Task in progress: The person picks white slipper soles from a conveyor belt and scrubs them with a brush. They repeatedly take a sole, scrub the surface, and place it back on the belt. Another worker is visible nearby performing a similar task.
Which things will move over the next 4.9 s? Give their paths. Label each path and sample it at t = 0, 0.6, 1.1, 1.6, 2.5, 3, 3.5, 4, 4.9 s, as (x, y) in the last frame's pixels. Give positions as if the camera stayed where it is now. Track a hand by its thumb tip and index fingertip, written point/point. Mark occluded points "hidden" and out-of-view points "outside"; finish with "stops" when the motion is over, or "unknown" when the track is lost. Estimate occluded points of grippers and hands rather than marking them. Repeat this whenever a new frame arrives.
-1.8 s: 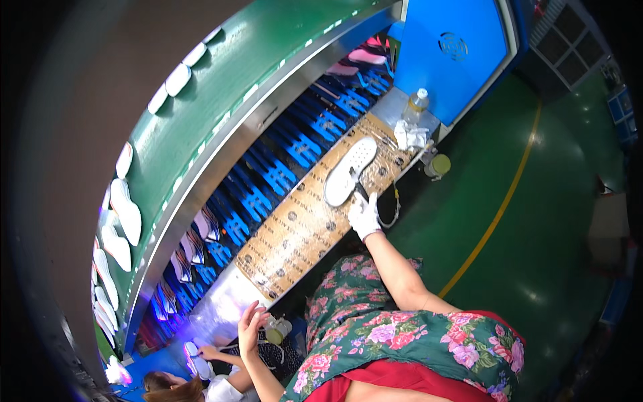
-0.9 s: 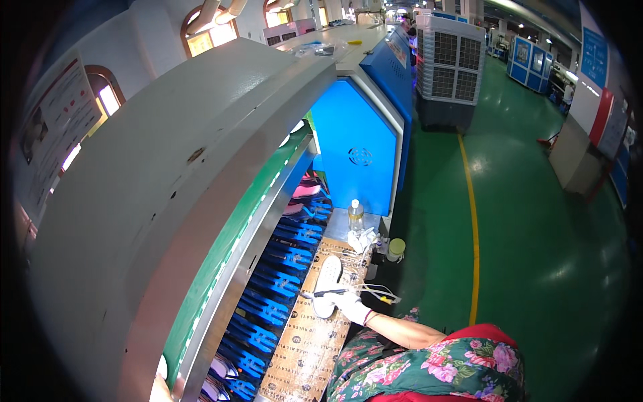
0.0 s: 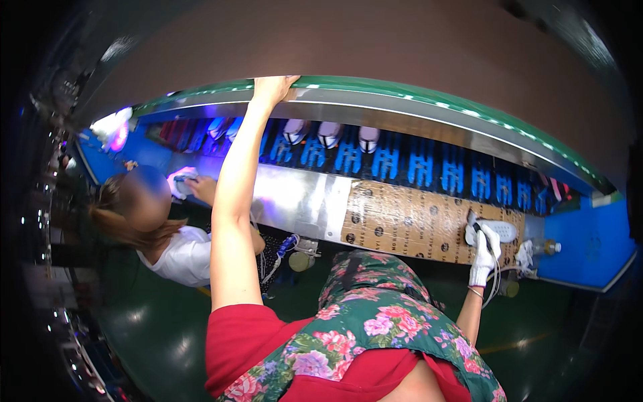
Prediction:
black-handled brush with tube: (477, 228) (486, 231) (501, 229) (517, 232) (474, 226) (474, 219) (462, 215) (429, 232) (421, 227)
white sole with orange stripe: hidden (294, 74) (297, 178) (413, 255) (448, 244) (445, 243) (438, 243) (427, 242) (401, 231)
left hand: (303, 71)/(294, 54) (299, 112)/(297, 98) (247, 237)/(224, 211) (404, 200)/(418, 202) (407, 223)/(473, 235) (407, 226)/(468, 234) (404, 228)/(449, 220) (405, 236)/(432, 222) (371, 219)/(410, 200)
right hand: (480, 234)/(482, 228) (491, 238)/(493, 233) (507, 235)/(508, 226) (524, 242)/(526, 227) (479, 238)/(485, 223) (478, 232)/(485, 217) (467, 232)/(473, 220) (442, 256)/(441, 244) (430, 257)/(426, 246)

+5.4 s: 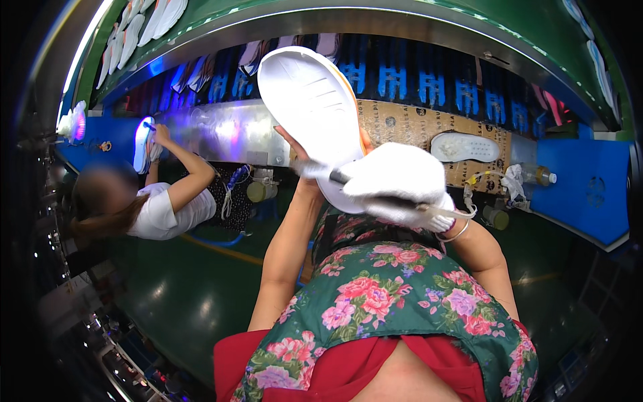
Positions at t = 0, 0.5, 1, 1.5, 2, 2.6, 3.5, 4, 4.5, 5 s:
black-handled brush with tube: (339, 176) (329, 168) (329, 165) (323, 181) (315, 187) (328, 172) (381, 106) (357, 136) (328, 127) (320, 119)
white sole with orange stripe: (320, 129) (296, 115) (280, 104) (306, 94) (348, 100) (358, 123) (357, 117) (339, 120) (317, 126) (328, 117)
left hand: (266, 131)/(354, 112) (242, 127)/(327, 98) (226, 118)/(310, 84) (235, 88)/(333, 59) (317, 56)/(361, 65) (377, 86)/(363, 106) (346, 101)/(373, 95) (297, 145)/(344, 112) (287, 149)/(335, 112) (310, 143)/(361, 117)
right hand: (364, 196)/(349, 184) (351, 196)/(332, 191) (348, 197)/(330, 188) (344, 210)/(328, 202) (341, 212)/(323, 202) (353, 189)/(338, 180) (394, 112)/(393, 102) (374, 156)/(370, 141) (350, 163)/(338, 148) (345, 150)/(342, 123)

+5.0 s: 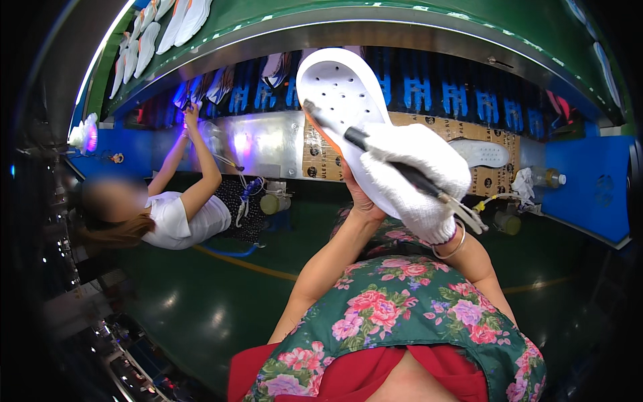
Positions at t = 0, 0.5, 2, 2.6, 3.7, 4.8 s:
black-handled brush with tube: (355, 136) (347, 131) (353, 154) (353, 173) (350, 210) (384, 128)
white sole with orange stripe: (352, 131) (349, 115) (303, 97) (320, 93) (386, 114) (362, 116)
left hand: (336, 157)/(383, 129) (347, 144)/(388, 128) (270, 126)/(333, 78) (262, 117)/(350, 86) (299, 96)/(369, 94) (309, 118)/(365, 106)
right hand: (378, 165)/(377, 140) (361, 170)/(362, 139) (367, 182)/(361, 169) (372, 192)/(368, 181) (374, 235)/(360, 227) (401, 142)/(398, 126)

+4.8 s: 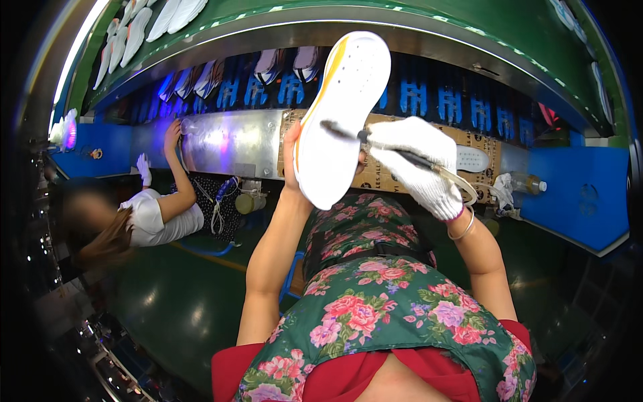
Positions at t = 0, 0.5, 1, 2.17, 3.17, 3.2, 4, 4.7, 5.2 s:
black-handled brush with tube: (364, 136) (340, 196) (390, 169) (386, 170) (390, 149) (394, 147) (344, 137) (337, 167) (312, 160)
white sole with orange stripe: (342, 121) (320, 121) (301, 117) outside stops
white sole with orange stripe: (188, 12) (188, 12) (188, 12) (188, 12) (180, 25) (175, 34) (329, 192) (322, 187) (308, 184)
left hand: (287, 120)/(346, 109) (272, 147)/(331, 124) (246, 153)/(313, 116) outside (184, 55)/(174, 56) (179, 65)/(167, 69) (304, 144)/(313, 135) (292, 173)/(340, 162) (277, 175)/(326, 153)
right hand: (380, 150)/(378, 135) (360, 208)/(357, 195) (405, 172)/(405, 161) (398, 173)/(399, 164) (404, 151)/(402, 141) (405, 149)/(403, 139) (371, 138)/(362, 126) (356, 169)/(352, 153) (335, 164)/(330, 150)

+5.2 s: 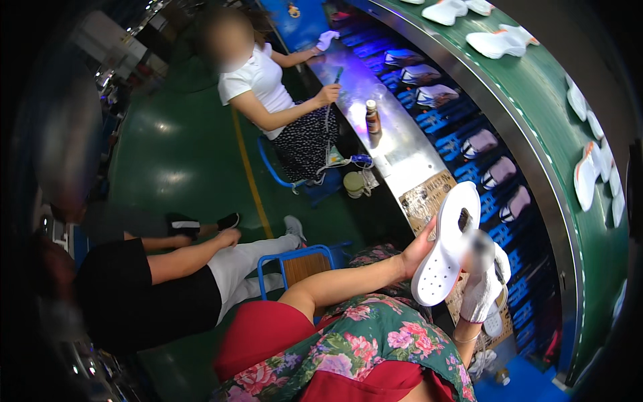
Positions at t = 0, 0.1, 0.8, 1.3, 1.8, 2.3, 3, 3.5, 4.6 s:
black-handled brush with tube: (474, 239) (471, 234) (476, 232) (472, 234) (497, 215) (489, 212) (479, 216) (458, 224) (457, 228)
white sole with orange stripe: (446, 244) (445, 243) (446, 235) (451, 236) (461, 240) (464, 232) (463, 217) (466, 198) (467, 170)
left hand: (433, 216)/(468, 240) (431, 215)/(465, 238) (430, 210)/(466, 231) (427, 206)/(463, 233) (442, 215)/(468, 235) (444, 205)/(474, 225) (441, 188)/(467, 203) (433, 169)/(476, 203) (425, 137)/(478, 171)
right hand: (483, 257)/(487, 247) (481, 252)/(486, 241) (479, 244)/(484, 235) (472, 247)/(480, 239) (482, 239)/(494, 224) (478, 237)/(486, 224) (470, 244)/(476, 228) (452, 251)/(457, 238) (449, 251)/(460, 238)

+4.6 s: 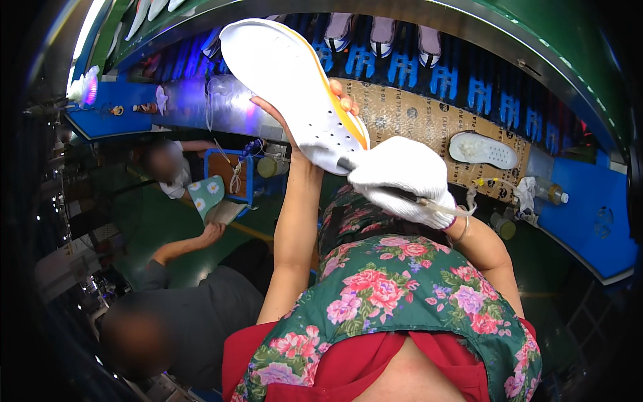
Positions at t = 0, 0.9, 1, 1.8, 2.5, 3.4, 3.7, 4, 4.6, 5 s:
black-handled brush with tube: (346, 164) (345, 158) (339, 173) (351, 162) (380, 152) (387, 128) (378, 130) (361, 132) (345, 98) (354, 106)
white sole with orange stripe: (298, 96) (328, 90) (334, 88) (375, 100) (373, 105) (370, 127) (369, 121) (344, 119) (346, 129) (359, 121)
left hand: (247, 106)/(320, 75) (272, 73)/(356, 65) (279, 69)/(360, 63) (353, 60)/(388, 73) (356, 61)/(393, 75) (319, 109)/(358, 95) (331, 123)/(366, 100) (302, 127)/(353, 96) (310, 145)/(352, 113) (328, 131)/(374, 107)
right hand: (364, 189)/(354, 175) (367, 184)/(349, 174) (364, 198)/(346, 188) (374, 189)/(354, 182) (395, 159)/(389, 148) (403, 143)/(399, 135) (392, 149)/(386, 139) (382, 155)/(374, 146) (369, 140)/(349, 113) (370, 135)/(372, 114)

